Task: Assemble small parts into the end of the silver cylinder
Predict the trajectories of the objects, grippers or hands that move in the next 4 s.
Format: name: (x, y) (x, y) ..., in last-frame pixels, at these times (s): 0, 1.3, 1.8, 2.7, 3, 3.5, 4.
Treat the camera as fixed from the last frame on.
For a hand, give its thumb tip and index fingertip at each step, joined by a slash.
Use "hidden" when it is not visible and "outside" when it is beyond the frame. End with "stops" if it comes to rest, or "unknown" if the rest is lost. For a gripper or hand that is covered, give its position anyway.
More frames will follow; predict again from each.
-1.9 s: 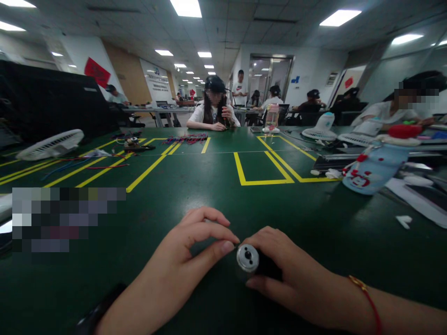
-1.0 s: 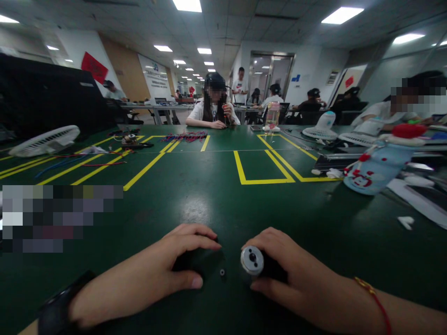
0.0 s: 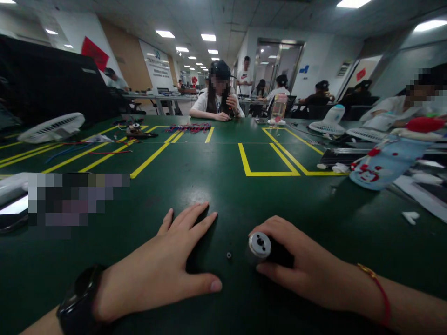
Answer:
silver cylinder: (258, 248) (259, 237) (260, 238) (255, 227) stops
small metal ring: (229, 255) (243, 223) (260, 227) (257, 220) (256, 217) (258, 219) (233, 231)
left hand: (215, 279)/(221, 213) (239, 226)/(246, 224) (254, 226)/(265, 225) (237, 216)/(256, 218) (245, 223)/(265, 217) (253, 218)/(266, 217) (232, 229)/(239, 230)
right hand: (264, 268)/(253, 243) (262, 256)/(254, 236) (262, 257)/(257, 240) (256, 243)/(251, 227) (254, 246)/(248, 218) (252, 245)/(248, 224) (254, 244)/(250, 225)

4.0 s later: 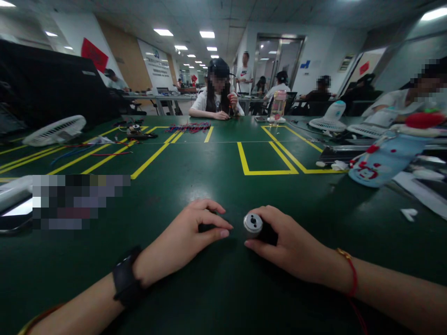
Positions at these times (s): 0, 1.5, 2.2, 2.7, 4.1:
small metal ring: (230, 231) (228, 236) (257, 220) stops
left hand: (228, 229)/(235, 230) (227, 240)/(231, 234) (248, 219)/(263, 215) (231, 219)/(248, 222) (248, 214)/(256, 219)

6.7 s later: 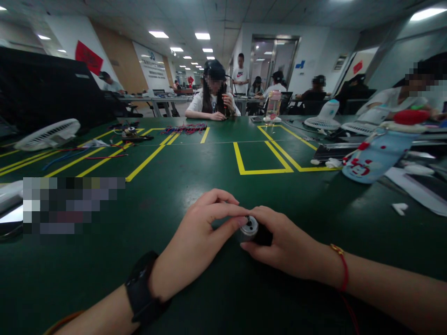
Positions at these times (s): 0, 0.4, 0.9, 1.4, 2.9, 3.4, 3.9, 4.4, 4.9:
small metal ring: (248, 218) (248, 221) (249, 223) (249, 223) (249, 223) (222, 236) (244, 215) hidden hidden
left hand: (240, 217)/(254, 217) (240, 221)/(256, 220) (209, 213)/(223, 217) (208, 215)/(218, 219) (211, 238)/(224, 232) (220, 236)/(223, 238) (233, 214)/(248, 218) (242, 223)/(264, 223) (236, 231)/(263, 223)

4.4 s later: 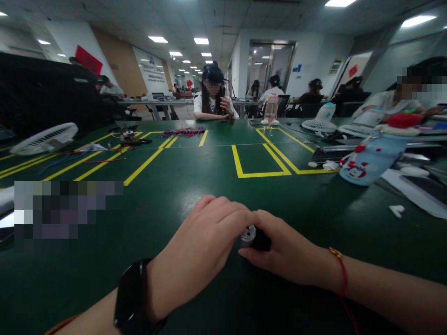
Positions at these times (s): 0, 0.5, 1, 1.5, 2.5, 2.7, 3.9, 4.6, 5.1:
small metal ring: hidden hidden hidden hidden (234, 219) (221, 238) (221, 242) (247, 225) (247, 227)
left hand: (239, 228)/(261, 228) (233, 236)/(259, 228) (235, 245)/(253, 231) (244, 226)/(255, 228) (229, 221)/(237, 222) (217, 236)/(225, 237) (218, 240)/(223, 241) (240, 224)/(250, 225) (222, 226)/(237, 224)

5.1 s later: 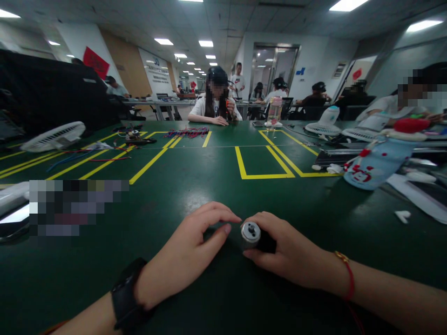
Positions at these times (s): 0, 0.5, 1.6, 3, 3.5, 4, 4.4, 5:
small metal ring: (251, 228) (251, 228) (230, 236) (224, 246) (225, 247) (251, 223) (249, 227) (250, 229)
left hand: (227, 226)/(242, 225) (220, 228)/(223, 234) (228, 237)/(237, 236) (215, 276)/(227, 238) (223, 248)/(225, 251) (246, 222)/(250, 224) (244, 228)/(255, 229) (235, 230)/(248, 224)

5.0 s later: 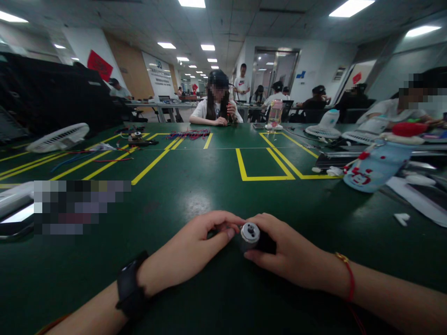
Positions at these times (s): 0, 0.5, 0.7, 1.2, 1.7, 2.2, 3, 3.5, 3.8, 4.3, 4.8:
small metal ring: (251, 229) (251, 227) (253, 227) (230, 248) (224, 247) (224, 247) (249, 224) (253, 227) (253, 226) (250, 229) (249, 229)
left hand: (235, 230)/(249, 225) (248, 227)/(255, 224) (249, 224)/(257, 227) (228, 248)/(233, 250) (220, 221)/(224, 226) (193, 197)/(201, 200) (244, 223)/(254, 225) (251, 226)/(265, 225) (251, 225)/(262, 225) (246, 227)/(259, 227) (217, 226)/(217, 230)

